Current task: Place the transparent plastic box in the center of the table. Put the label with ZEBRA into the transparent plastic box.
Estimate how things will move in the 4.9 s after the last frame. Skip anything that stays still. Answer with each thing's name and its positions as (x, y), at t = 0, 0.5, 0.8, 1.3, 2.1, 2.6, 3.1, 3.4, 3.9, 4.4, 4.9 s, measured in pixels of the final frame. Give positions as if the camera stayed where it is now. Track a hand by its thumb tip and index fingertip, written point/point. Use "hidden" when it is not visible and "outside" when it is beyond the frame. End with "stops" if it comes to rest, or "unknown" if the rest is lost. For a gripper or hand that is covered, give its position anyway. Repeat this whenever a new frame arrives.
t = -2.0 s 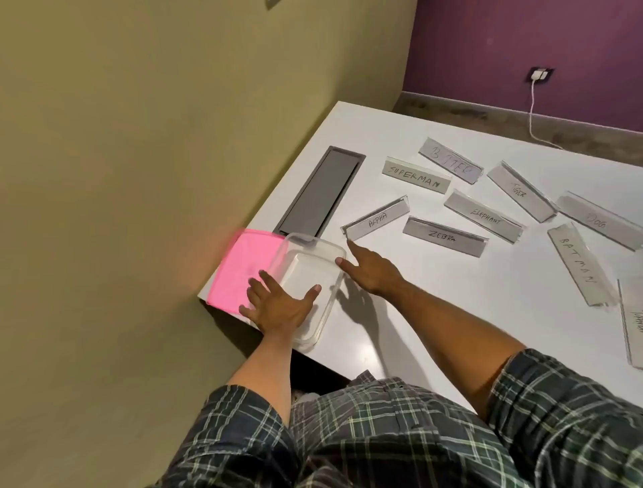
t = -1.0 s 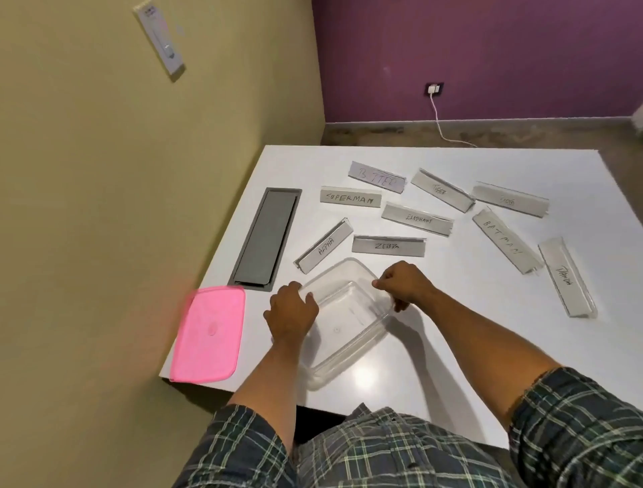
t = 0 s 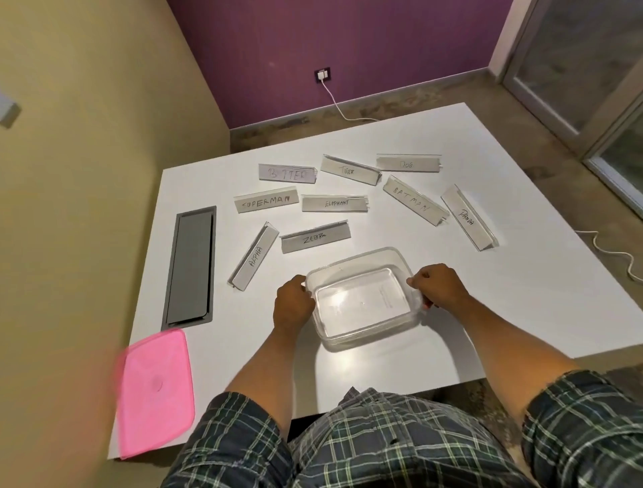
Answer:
ZEBRA label: (315, 236) (315, 236) (315, 236) (315, 236) (315, 235) (321, 235) (343, 233) (360, 250) (367, 276) (362, 292) (355, 291)
left hand: (307, 296)/(311, 285) (306, 299)/(309, 285) (304, 285)/(294, 275) (291, 253)/(277, 250) (290, 246)/(287, 248) (280, 243)/(281, 239) (304, 247)/(294, 242) (321, 260)/(310, 257) (330, 292)/(315, 282) (330, 297)/(321, 292) (330, 312)/(325, 297)
right hand: (412, 283)/(421, 294) (414, 291)/(423, 296) (408, 259)/(419, 277) (365, 230)/(373, 219) (337, 231)/(346, 222) (349, 239)/(353, 217) (377, 244)/(372, 215) (397, 263)/(391, 233) (405, 288)/(403, 263) (400, 296)/(397, 277) (395, 284)/(380, 272)

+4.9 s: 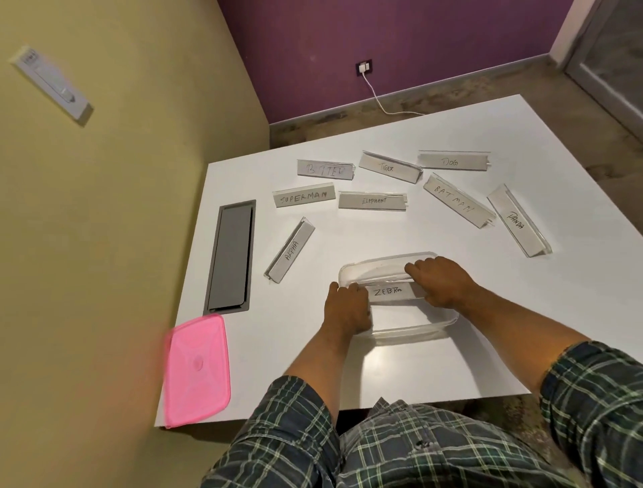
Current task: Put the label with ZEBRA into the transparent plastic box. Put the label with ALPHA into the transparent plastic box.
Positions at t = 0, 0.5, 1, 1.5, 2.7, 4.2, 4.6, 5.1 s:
ALPHA label: (290, 251) (290, 251) (290, 251) (290, 251) (287, 250) (383, 269) (396, 302) (392, 313)
left hand: (363, 310)/(358, 295) (362, 307)/(359, 292) (360, 310)/(359, 296) (347, 275)/(348, 275) (289, 269)/(267, 270) (340, 256)/(335, 272) (363, 292)/(348, 296) (360, 313)/(355, 312)
right hand: (432, 287)/(417, 274) (429, 282)/(411, 270) (425, 291)/(411, 274) (399, 285)/(401, 273) (293, 241)/(305, 211) (417, 276)/(422, 252) (430, 303)/(433, 279) (430, 309)/(418, 283)

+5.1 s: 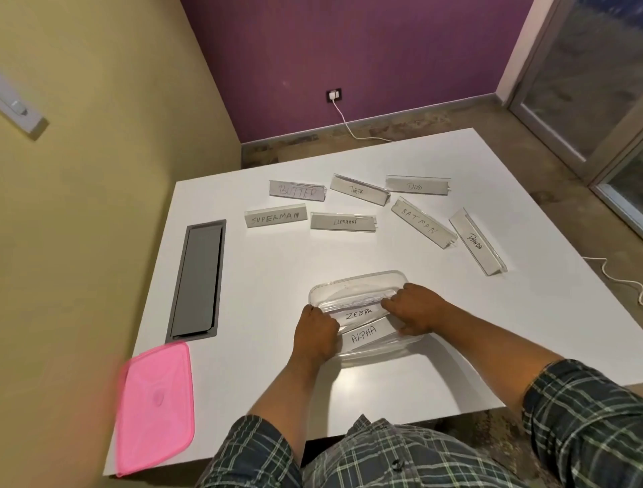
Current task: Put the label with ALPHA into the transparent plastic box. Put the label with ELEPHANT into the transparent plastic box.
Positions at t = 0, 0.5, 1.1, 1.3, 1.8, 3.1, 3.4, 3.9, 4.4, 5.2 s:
ELEPHANT label: (344, 222) (344, 222) (344, 222) (344, 222) (344, 222) (344, 221) (344, 225) (353, 242) (353, 263) (372, 303)
left hand: (333, 335)/(329, 334) (328, 329)/(325, 307) (332, 335)/(329, 336) (335, 312)/(324, 319) (320, 258)/(307, 245) (336, 215)/(312, 207) (331, 216)/(321, 218) (324, 244)/(315, 250) (318, 258)/(306, 279) (334, 309)/(326, 318)
right hand: (401, 329)/(389, 304) (400, 316)/(389, 309) (387, 327)/(384, 316) (368, 306)/(377, 301) (373, 247)/(381, 234) (361, 226)/(375, 211) (364, 232)/(376, 214) (378, 253)/(380, 223) (387, 269)/(377, 239) (411, 302)/(398, 275)

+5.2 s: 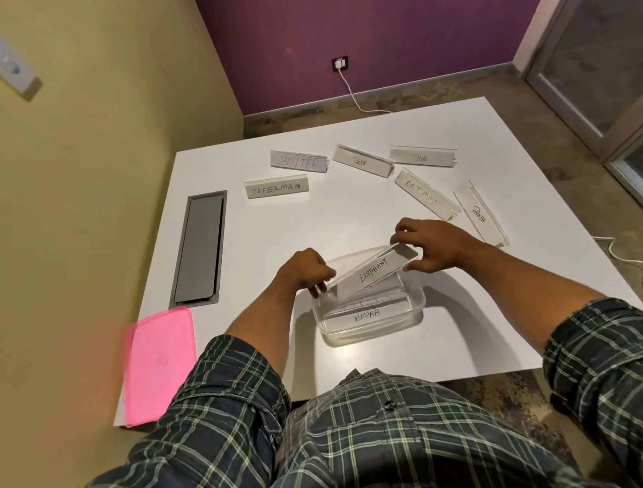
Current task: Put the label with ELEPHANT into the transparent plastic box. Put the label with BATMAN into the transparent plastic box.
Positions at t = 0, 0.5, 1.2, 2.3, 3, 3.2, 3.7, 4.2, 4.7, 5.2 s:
ELEPHANT label: (370, 272) (363, 281) (359, 285) (364, 284) stops
BATMAN label: (427, 195) (427, 195) (427, 195) (427, 195) (427, 195) (427, 195) (428, 193) (419, 199) (398, 205) (367, 237)
left hand: (331, 277)/(324, 285) (332, 294)/(325, 293) (326, 293)/(324, 281) (356, 239)/(348, 245) (401, 211)/(400, 192) (405, 198)/(402, 180) (410, 177)/(405, 160) (395, 177)/(393, 176) (359, 189)/(362, 189) (318, 231)/(319, 238)
right hand: (408, 271)/(396, 244) (397, 283)/(391, 264) (391, 274)/(379, 269) (402, 237)/(401, 228) (452, 230)/(470, 213) (456, 222)/(473, 204) (454, 210)/(463, 199) (445, 212)/(452, 203) (428, 228)/(432, 204) (405, 244)/(399, 218)

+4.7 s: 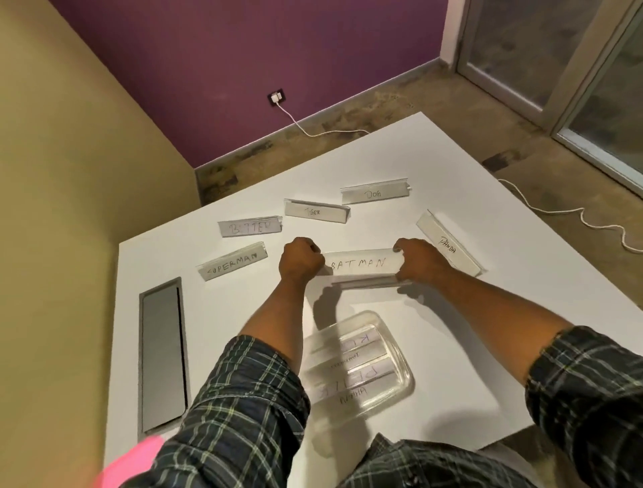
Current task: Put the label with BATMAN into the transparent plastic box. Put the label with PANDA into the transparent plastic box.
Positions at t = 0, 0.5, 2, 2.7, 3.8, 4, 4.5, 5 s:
BATMAN label: (361, 263) (334, 318) (348, 389) (351, 391) (359, 391) stops
left hand: (313, 261)/(318, 258) (277, 332)/(281, 336) (297, 404)/(306, 399) (304, 399)/(310, 397) (395, 266)/(384, 250) (412, 255)/(401, 233) (423, 242)/(413, 219) (428, 235)/(411, 203)
right hand: (398, 282)/(395, 252) (376, 322)/(363, 289) (385, 371)/(365, 355) (378, 371)/(372, 361) (460, 284)/(461, 265) (481, 284)/(483, 253) (470, 273)/(472, 262) (486, 279)/(477, 271)

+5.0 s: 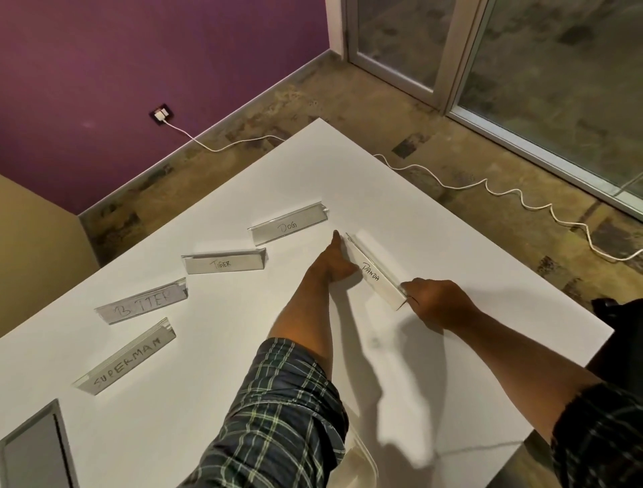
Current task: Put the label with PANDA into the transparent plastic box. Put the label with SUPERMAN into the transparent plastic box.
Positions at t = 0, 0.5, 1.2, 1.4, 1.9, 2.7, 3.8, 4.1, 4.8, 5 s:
PANDA label: (374, 272) (339, 302) (284, 436) (281, 476) outside outside outside outside hidden hidden
left hand: (357, 270)/(331, 233) (296, 293)/(294, 292) (214, 483)/(217, 482) outside outside outside outside (159, 486)/outside (102, 406)/(64, 394) (100, 396)/(44, 396)
right hand: (426, 303)/(416, 296) (402, 304)/(381, 300) (340, 377)/(325, 383) (331, 405)/(316, 413) (336, 420)/(327, 429) (340, 432)/(326, 437) outside/(309, 470) (197, 462)/(207, 445) (147, 373)/(164, 322) (137, 366)/(161, 316)

